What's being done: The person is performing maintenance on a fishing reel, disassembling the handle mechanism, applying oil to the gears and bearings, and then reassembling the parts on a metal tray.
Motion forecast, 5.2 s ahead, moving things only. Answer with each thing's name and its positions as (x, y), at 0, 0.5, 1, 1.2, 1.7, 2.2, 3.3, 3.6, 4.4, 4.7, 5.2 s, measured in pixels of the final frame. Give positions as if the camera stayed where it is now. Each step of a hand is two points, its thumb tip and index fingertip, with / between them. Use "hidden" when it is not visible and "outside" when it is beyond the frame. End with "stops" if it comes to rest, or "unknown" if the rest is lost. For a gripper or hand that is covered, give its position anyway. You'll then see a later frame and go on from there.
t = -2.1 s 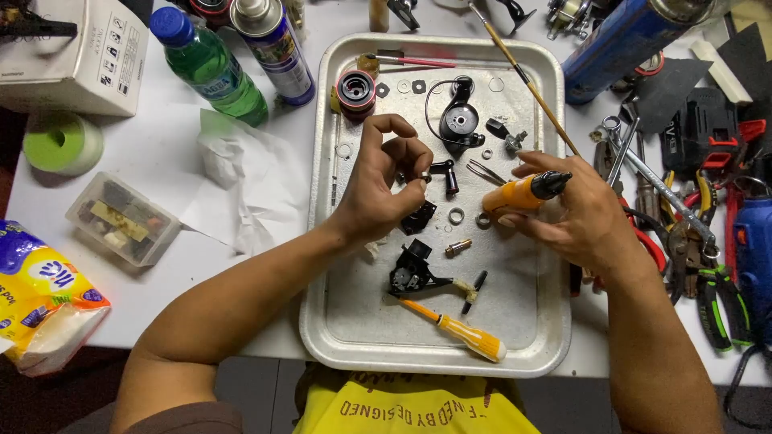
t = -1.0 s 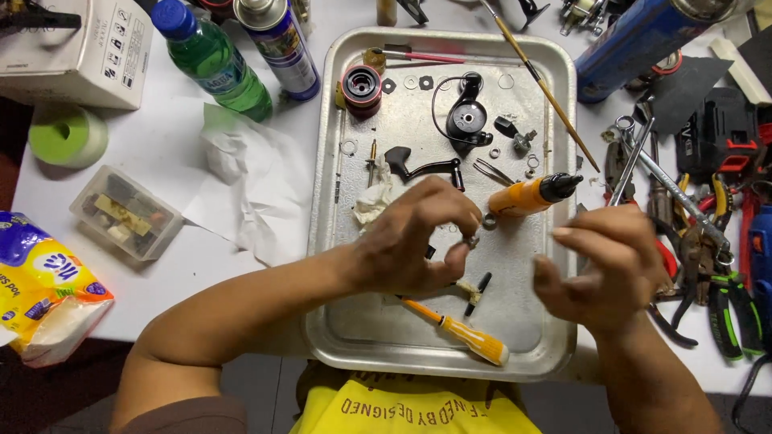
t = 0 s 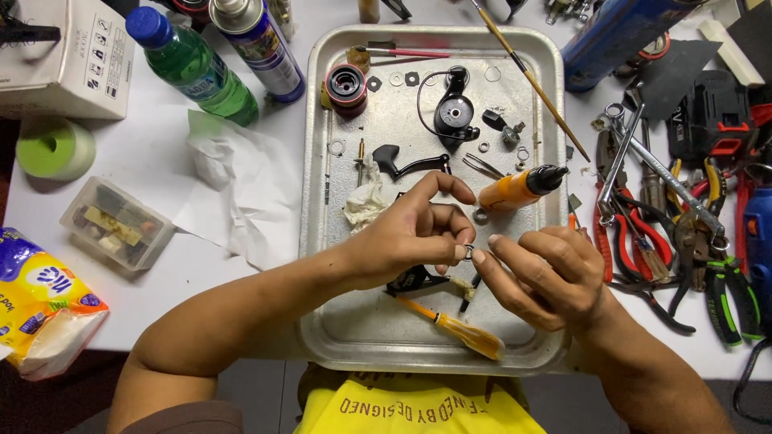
small metal ball bearing: (468, 252) (446, 215) (427, 190) (433, 197) (439, 207) stops
left hand: (461, 249)/(471, 199) (434, 223)/(442, 180) (421, 192)/(415, 154) (426, 201)/(422, 161) (437, 204)/(428, 170) (434, 209)/(430, 173) (435, 211)/(432, 175) (434, 209)/(432, 175) (433, 201)/(426, 170) stops
right hand: (488, 250)/(476, 255) (536, 208)/(587, 157) (499, 211)/(512, 177) (506, 194)/(528, 167) (535, 170)/(527, 146) (536, 169)/(523, 147) (532, 170)/(523, 149) (529, 170)/(523, 148) stops

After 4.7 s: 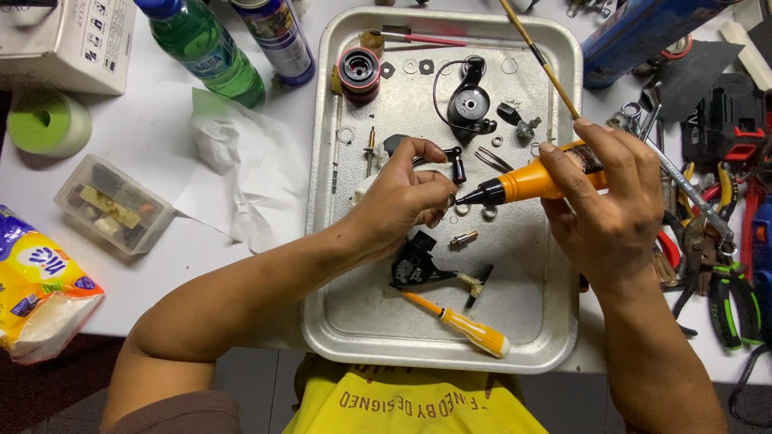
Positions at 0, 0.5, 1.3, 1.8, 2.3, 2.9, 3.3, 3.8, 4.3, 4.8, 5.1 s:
orange oil bottle with black nozzle: (534, 181) (534, 182) (573, 168) (548, 176) (535, 181) stops
small metal ball bearing: (451, 200) (452, 201) (452, 197) (456, 192) (454, 195) (463, 213) (470, 235) (469, 230) stops
left hand: (447, 197)/(441, 162) (445, 199)/(441, 162) (447, 195)/(441, 160) (449, 196)/(439, 157) (448, 198)/(439, 159) (458, 216)/(452, 176) (459, 239)/(465, 191) (460, 235)/(462, 187) (456, 229)/(458, 185) stops
right hand: (552, 163)/(546, 145) (547, 165)/(545, 145) (544, 168)/(573, 137) (515, 196)/(540, 159) (509, 202)/(533, 163) (693, 265)/(697, 189) (551, 307)/(523, 203) (555, 296)/(525, 190) (557, 290)/(519, 186) (545, 295)/(503, 189) (551, 289)/(502, 187)

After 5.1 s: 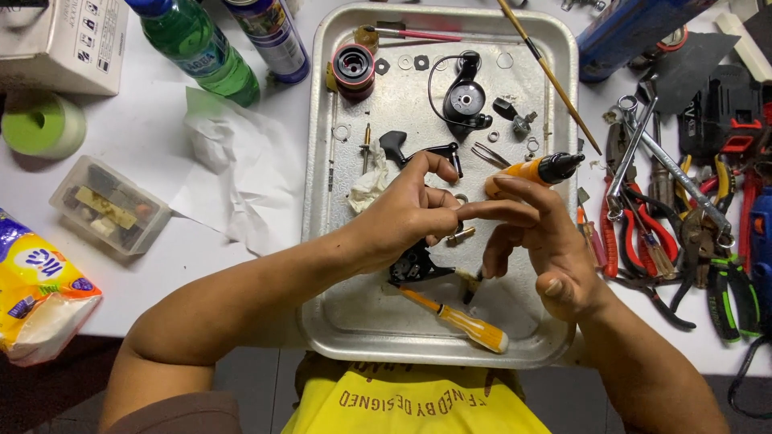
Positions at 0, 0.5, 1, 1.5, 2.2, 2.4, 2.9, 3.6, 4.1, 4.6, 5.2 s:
small metal ball bearing: (460, 225) (458, 224) (458, 224) (460, 220) (471, 187) (471, 186) (465, 179) (471, 189) (473, 191) (464, 201) (466, 202)
left hand: (451, 224)/(455, 183) (453, 222)/(454, 184) (448, 225)/(453, 185) (447, 224)/(454, 184) (463, 193)/(441, 148) (463, 191)/(442, 147) (458, 185)/(435, 140) (467, 193)/(442, 150) (466, 195)/(440, 150) (461, 198)/(441, 157) (462, 205)/(441, 158)
right hand: (547, 283)/(498, 182) (542, 277)/(493, 183) (552, 267)/(505, 176) (547, 266)/(495, 177) (524, 311)/(534, 201) (514, 310)/(529, 202) (501, 311)/(514, 209) (513, 311)/(537, 203) (507, 305)/(538, 199) (537, 300)/(532, 187) (537, 299)/(530, 187)

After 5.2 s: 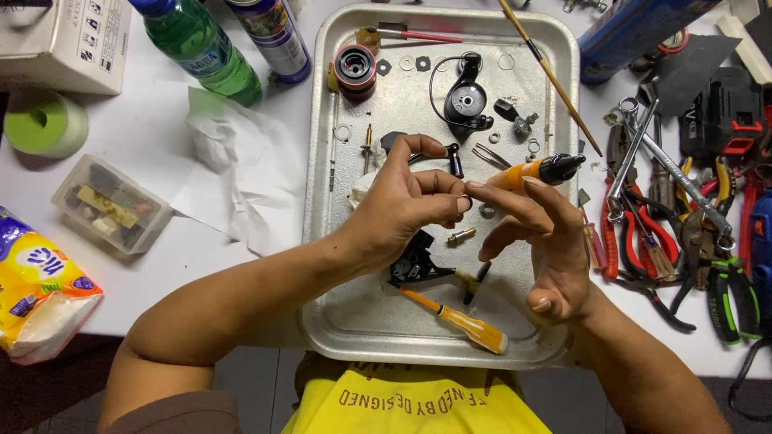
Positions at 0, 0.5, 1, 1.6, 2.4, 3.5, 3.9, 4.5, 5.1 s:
small metal ball bearing: (466, 203) (462, 206) (459, 209) (462, 212) (455, 206) (460, 211) (450, 196) stops
left hand: (463, 206)/(442, 158) (456, 211)/(444, 159) (452, 211)/(447, 162) (450, 215)/(448, 167) (448, 207)/(442, 164) (453, 212)/(447, 166) (443, 199)/(435, 154) stops
right hand: (536, 299)/(530, 188) (533, 305)/(530, 194) (526, 310)/(518, 191) (526, 309)/(508, 194) (541, 294)/(514, 189) (538, 301)/(508, 192) (544, 298)/(512, 185) stops

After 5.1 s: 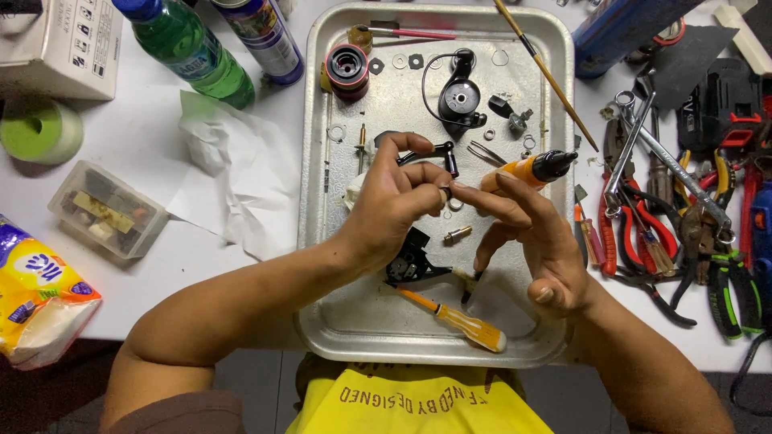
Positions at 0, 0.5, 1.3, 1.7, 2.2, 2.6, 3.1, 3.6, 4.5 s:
small metal ball bearing: (444, 194) (450, 205) (449, 203) (452, 207) (449, 203) (454, 210) stops
left hand: (439, 196)/(428, 152) (446, 206)/(438, 164) (443, 206)/(435, 164) (446, 207)/(440, 166) (442, 205)/(436, 163) (447, 214)/(444, 172) (445, 209)/(439, 167) stops
right hand: (540, 293)/(504, 180) (527, 285)/(497, 186) (546, 271)/(519, 182) (520, 276)/(486, 182) (550, 266)/(517, 183) (523, 280)/(489, 187) (561, 264)/(515, 187) (532, 275)/(483, 193) (525, 295)/(473, 201)

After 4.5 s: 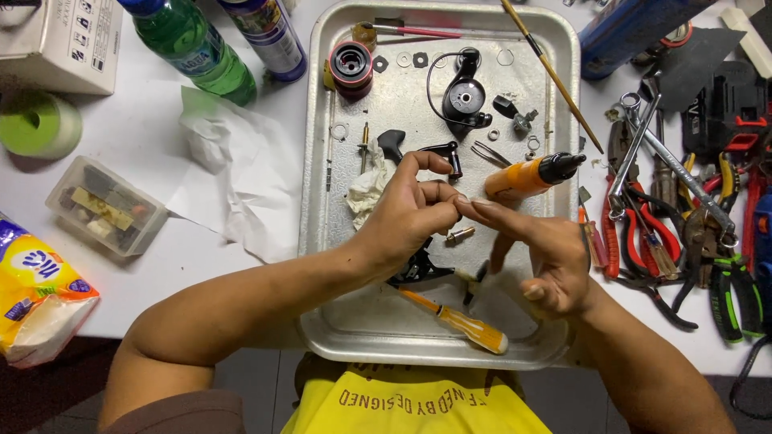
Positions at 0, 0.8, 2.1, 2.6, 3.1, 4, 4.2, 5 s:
right hand: (531, 300)/(479, 205) (517, 303)/(474, 200) (526, 303)/(480, 199) (562, 290)/(500, 189) (575, 283)/(503, 194) (579, 287)/(500, 192) (530, 297)/(477, 193) (569, 281)/(504, 174)

